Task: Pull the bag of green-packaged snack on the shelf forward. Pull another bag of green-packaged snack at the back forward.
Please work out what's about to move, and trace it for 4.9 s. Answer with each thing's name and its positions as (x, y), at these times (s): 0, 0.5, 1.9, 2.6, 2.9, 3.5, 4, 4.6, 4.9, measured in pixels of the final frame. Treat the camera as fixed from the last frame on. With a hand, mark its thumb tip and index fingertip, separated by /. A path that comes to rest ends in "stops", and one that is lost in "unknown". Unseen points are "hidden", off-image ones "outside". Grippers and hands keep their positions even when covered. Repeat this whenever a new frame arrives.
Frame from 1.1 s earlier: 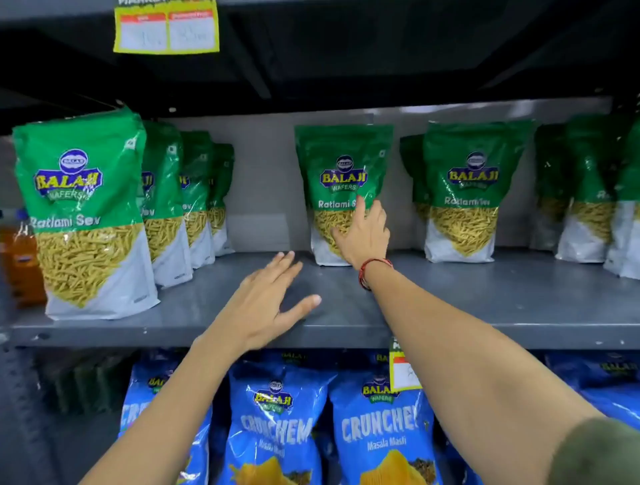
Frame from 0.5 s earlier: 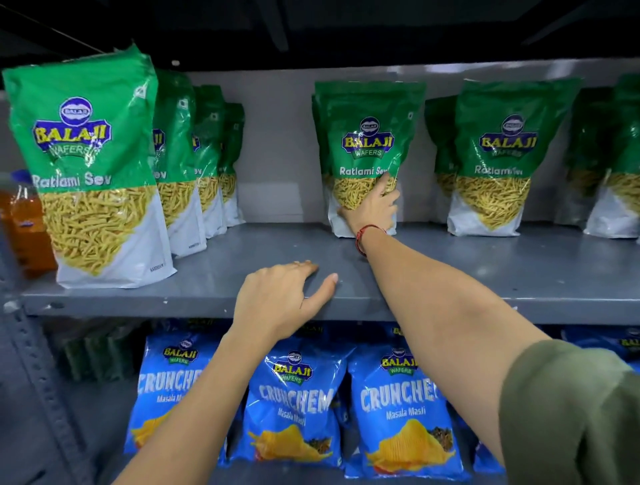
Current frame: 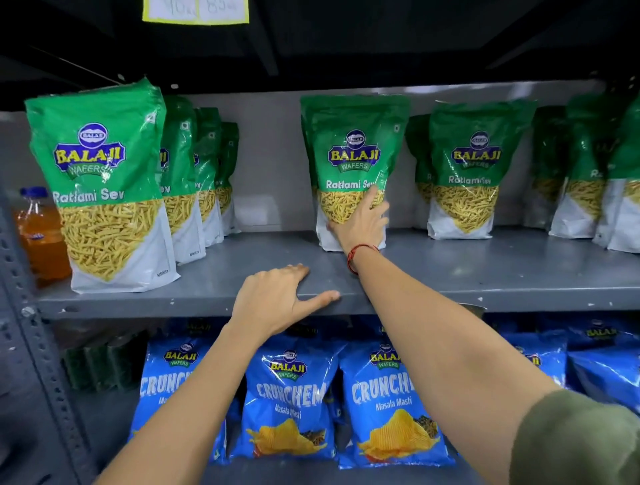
green Balaji Ratlami Sev bag: (472, 170) (472, 170) (472, 170) (472, 170) (474, 168) (466, 166) (468, 167) (491, 166) (507, 166)
left hand: (339, 293)/(308, 269) (341, 302)/(302, 277) (330, 278)/(301, 271) (515, 284)/(468, 292) (513, 281)/(467, 287) (512, 280)/(468, 280) (514, 281)/(468, 283) (527, 288)/(469, 291) (532, 290)/(468, 291)
right hand: (324, 217)/(376, 187) (328, 232)/(387, 190) (343, 236)/(412, 194) (496, 210)/(534, 192) (469, 225)/(503, 202) (446, 218)/(496, 187) (453, 220)/(500, 184) (475, 228)/(527, 186) (491, 234)/(548, 189)

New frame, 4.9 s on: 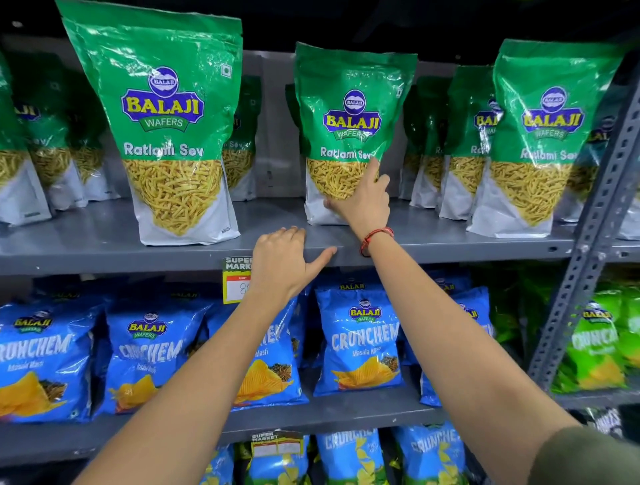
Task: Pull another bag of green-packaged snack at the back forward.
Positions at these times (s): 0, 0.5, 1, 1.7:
green Balaji Ratlami Sev bag: (350, 137) (363, 134) (381, 136) (366, 132)
right hand: (324, 199)/(373, 160) (333, 209)/(391, 161) (339, 223)/(413, 166) (335, 207)/(391, 170)

